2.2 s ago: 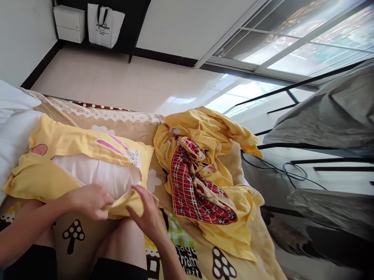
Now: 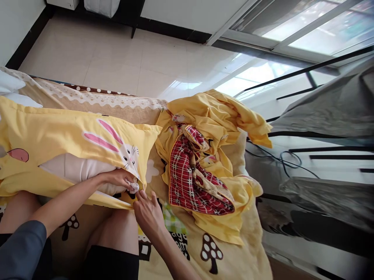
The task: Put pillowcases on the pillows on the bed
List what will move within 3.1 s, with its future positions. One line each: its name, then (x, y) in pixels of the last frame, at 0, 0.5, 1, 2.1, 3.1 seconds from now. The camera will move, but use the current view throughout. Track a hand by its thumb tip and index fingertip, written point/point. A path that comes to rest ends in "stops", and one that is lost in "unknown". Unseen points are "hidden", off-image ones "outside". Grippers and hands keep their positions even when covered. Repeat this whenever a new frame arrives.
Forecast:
pillow in yellow bunny pillowcase: (76, 159) (77, 156) hidden (70, 150) (70, 207)
right hand: (137, 201)/(133, 206) (146, 203)/(138, 207) (146, 188)/(146, 183) (106, 180)/(107, 172) (100, 189)/(102, 172)

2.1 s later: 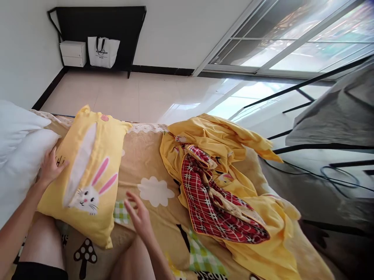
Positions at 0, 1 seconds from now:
pillow in yellow bunny pillowcase: (88, 173) (91, 229)
left hand: (71, 160)/(68, 153) (82, 177)/(82, 180)
right hand: (123, 201)/(122, 195) (118, 211)/(118, 193)

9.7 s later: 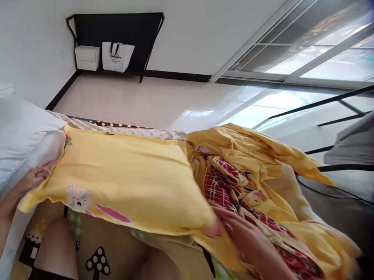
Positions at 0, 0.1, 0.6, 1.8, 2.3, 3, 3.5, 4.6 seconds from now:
pillow in yellow bunny pillowcase: (126, 180) (122, 183) (122, 183) (122, 183) (122, 183) (123, 179) (118, 178) (121, 179)
left hand: (50, 172)/(47, 177) (49, 180)/(49, 184) (86, 175)/(83, 163) (88, 140)/(88, 138) (88, 141)/(87, 138) (87, 142)/(84, 140) (86, 139)/(85, 137) (81, 176)/(76, 165)
right hand: (214, 213)/(209, 211) (205, 215)/(202, 209) (141, 186)/(146, 174) (156, 155)/(153, 153) (159, 153)/(157, 152) (157, 185)/(167, 176) (156, 181)/(165, 172) (175, 205)/(177, 199)

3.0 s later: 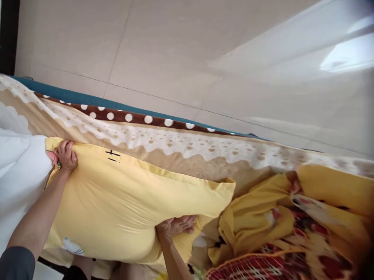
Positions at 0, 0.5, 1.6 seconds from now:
pillow in yellow bunny pillowcase: (126, 206) (119, 212) (122, 219)
left hand: (75, 156)/(72, 145) (71, 156)/(70, 144) (72, 214)/(65, 194)
right hand: (171, 219)/(192, 216) (172, 215)/(192, 211) (186, 258)/(193, 243)

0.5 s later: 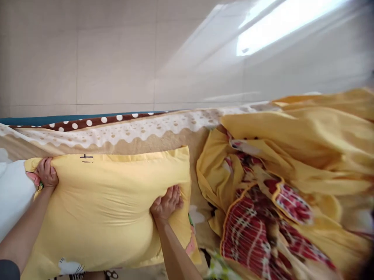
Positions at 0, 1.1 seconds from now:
left hand: (55, 168)/(53, 158) (66, 228)/(56, 209)
right hand: (159, 199)/(172, 188) (184, 238)/(186, 220)

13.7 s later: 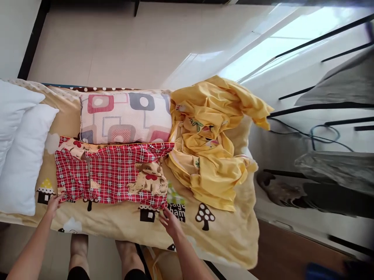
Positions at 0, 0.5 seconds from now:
red plaid pillowcase: (111, 173) (110, 185)
right hand: (166, 208)/(165, 210) (166, 221)/(172, 227)

